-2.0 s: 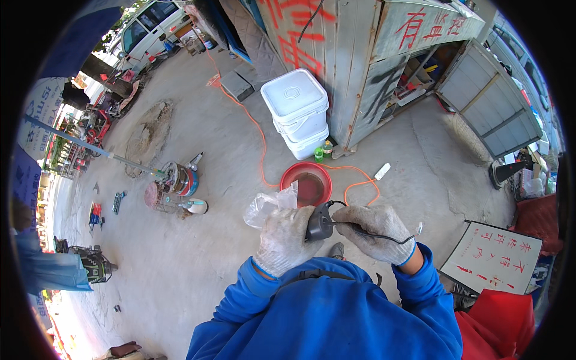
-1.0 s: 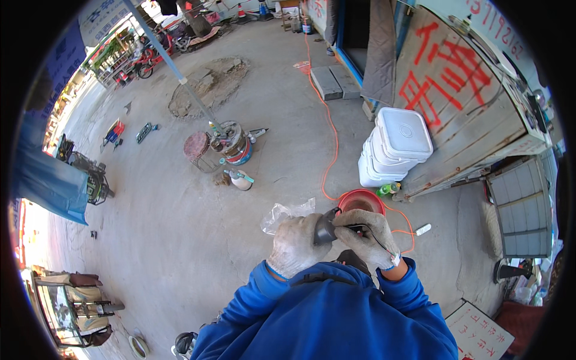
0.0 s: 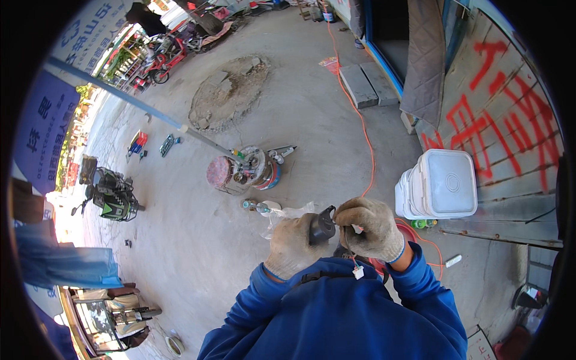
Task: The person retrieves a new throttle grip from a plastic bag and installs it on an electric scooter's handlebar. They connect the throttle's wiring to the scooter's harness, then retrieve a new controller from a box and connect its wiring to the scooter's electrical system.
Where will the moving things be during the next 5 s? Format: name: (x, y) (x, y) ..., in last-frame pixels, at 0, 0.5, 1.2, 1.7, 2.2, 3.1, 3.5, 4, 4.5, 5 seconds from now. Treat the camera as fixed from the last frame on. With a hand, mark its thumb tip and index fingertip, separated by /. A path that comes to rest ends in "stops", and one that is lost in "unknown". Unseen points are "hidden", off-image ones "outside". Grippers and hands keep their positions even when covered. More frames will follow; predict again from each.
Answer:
black throttle grip with cable: (322, 226) (315, 135) (306, 64) (321, 34) (325, 20) (344, 6) (373, 1) outside (439, 4) (458, 1)
clear plastic bag: (286, 217) (285, 131) (284, 63) (301, 33) (312, 21) (332, 3) outside outside (433, 3) outside
left hand: (325, 238)/(317, 221) (317, 146)/(308, 132) (310, 78)/(306, 69) (324, 45)/(322, 40) (329, 28)/(327, 27) (342, 9)/(343, 9) (370, 3)/(370, 5) outside (436, 5)/(436, 8) (454, 0)/(457, 1)
right hand: (347, 224)/(343, 220) (346, 150)/(340, 145) (311, 52)/(307, 46) (326, 25)/(324, 22) (329, 14)/(327, 9) (349, 5)/(348, 3) (378, 1)/outside outside (441, 3)/(443, 2) outside/(461, 4)

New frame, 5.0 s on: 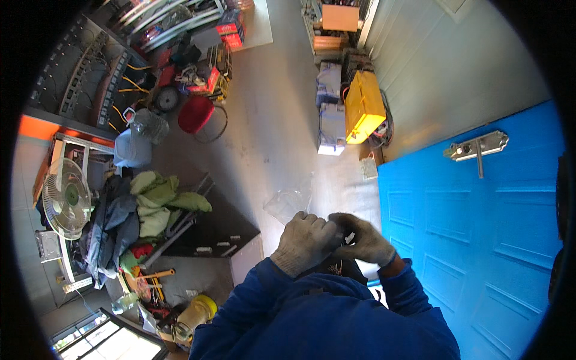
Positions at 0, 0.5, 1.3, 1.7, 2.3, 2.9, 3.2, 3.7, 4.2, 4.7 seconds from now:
black throttle grip with cable: (342, 237) (360, 121) (296, 56) (261, 36) (249, 5) outside outside outside outside outside
clear plastic bag: (288, 203) (285, 126) (282, 74) (251, 37) (251, 5) outside outside outside outside outside
left hand: (331, 244)/(329, 229) (310, 169)/(303, 161) (292, 93)/(296, 90) (256, 46)/(264, 43) (246, 0)/(252, 5) outside outside outside outside outside
right hand: (336, 252)/(335, 214) (378, 133)/(371, 106) (304, 67)/(287, 44) (264, 46)/(258, 30) (258, 7)/(255, 6) outside outside outside outside outside

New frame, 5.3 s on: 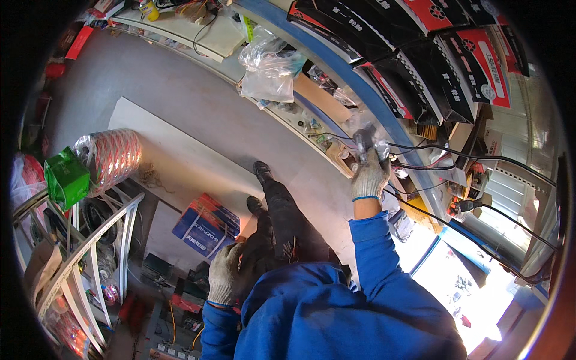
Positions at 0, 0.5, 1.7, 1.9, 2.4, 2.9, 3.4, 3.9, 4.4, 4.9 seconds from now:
left hand: (252, 259)/(244, 245) (252, 278)/(247, 266) (382, 292)/(378, 290) (388, 281)/(383, 276) (431, 284)/(430, 276) (441, 289)/(440, 280) (452, 279)/(451, 273) (460, 289)/(460, 283) (460, 273)/(460, 270) (460, 245)/(459, 243)
right hand: (372, 149)/(374, 143) (343, 140)/(362, 131) (390, 308)/(387, 304) (393, 308)/(390, 303) (397, 309)/(394, 307) (427, 303)/(424, 300) (429, 298)/(426, 297) (432, 292)/(430, 291) (441, 287)/(439, 286) (434, 277)/(433, 277)

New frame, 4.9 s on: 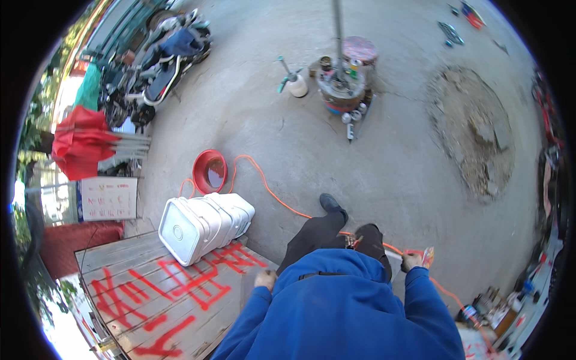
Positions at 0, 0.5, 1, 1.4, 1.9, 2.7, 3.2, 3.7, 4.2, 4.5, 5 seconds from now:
left hand: (272, 269)/(271, 273) (222, 182)/(225, 189) (238, 195)/(246, 202) (145, 166)/(151, 169) (164, 182)/(173, 184) (138, 241)/(144, 239) (140, 214)/(139, 206) (142, 239)/(145, 233) (154, 285)/(155, 284) (169, 304)/(173, 305) (200, 334)/(204, 338)
right hand: (401, 250)/(400, 253) (343, 136)/(348, 138) (241, 72)/(246, 71) (188, 92)/(194, 91) (145, 129)/(148, 127) (127, 203)/(130, 201) (132, 238)/(134, 237) (136, 262)/(137, 259) (143, 265)/(143, 262) stops

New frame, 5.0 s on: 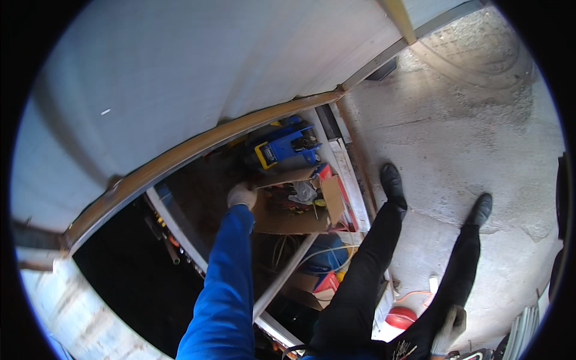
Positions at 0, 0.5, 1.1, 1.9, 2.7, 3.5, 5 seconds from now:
open cardboard box of scooter parts: hidden (203, 154) (207, 152) (212, 165) (252, 179) (480, 329) outside
folded black rubber inner tube: hidden hidden hidden hidden (237, 171) (493, 325) outside
left hand: (253, 185)/(245, 185) (197, 161)/(195, 161) (200, 155)/(201, 153) (210, 179)/(209, 181) (257, 215)/(246, 216) (389, 359)/outside outside
right hand: (454, 308)/(451, 308) (429, 308)/(431, 305) (423, 310)/(423, 309) (433, 309)/(434, 306) (460, 301)/(459, 299) (491, 347)/(507, 329) outside

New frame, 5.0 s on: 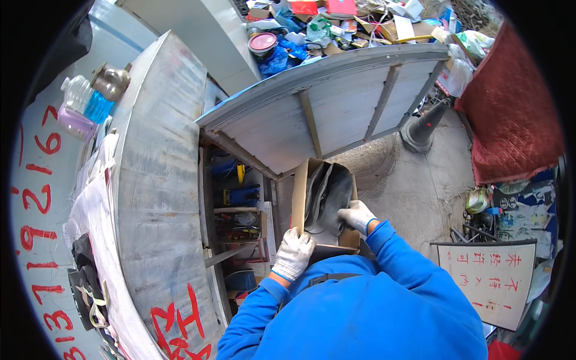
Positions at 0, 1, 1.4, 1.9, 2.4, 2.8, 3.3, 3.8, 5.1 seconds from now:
open cardboard box of scooter parts: (324, 205) (307, 229) (338, 254) (356, 271) (376, 266) (365, 252) (363, 258) (379, 313) outside
folded black rubber inner tube: (329, 196) (312, 215) (335, 209) (324, 199) (290, 191) (241, 176) hidden hidden hidden
left hand: (308, 248)/(310, 241) (338, 249)/(333, 248) (381, 263)/(377, 264) (398, 262)/(396, 269) (402, 254)/(403, 261) (393, 245)/(393, 252) (397, 248)/(391, 255) (429, 291)/(423, 298) outside
right hand: (337, 212)/(341, 215) (303, 212)/(308, 209) (331, 192)/(329, 195) (316, 187)/(318, 189) (281, 185)/(280, 184) (225, 170)/(226, 173) (267, 217)/(267, 215) (370, 298)/(365, 288) outside

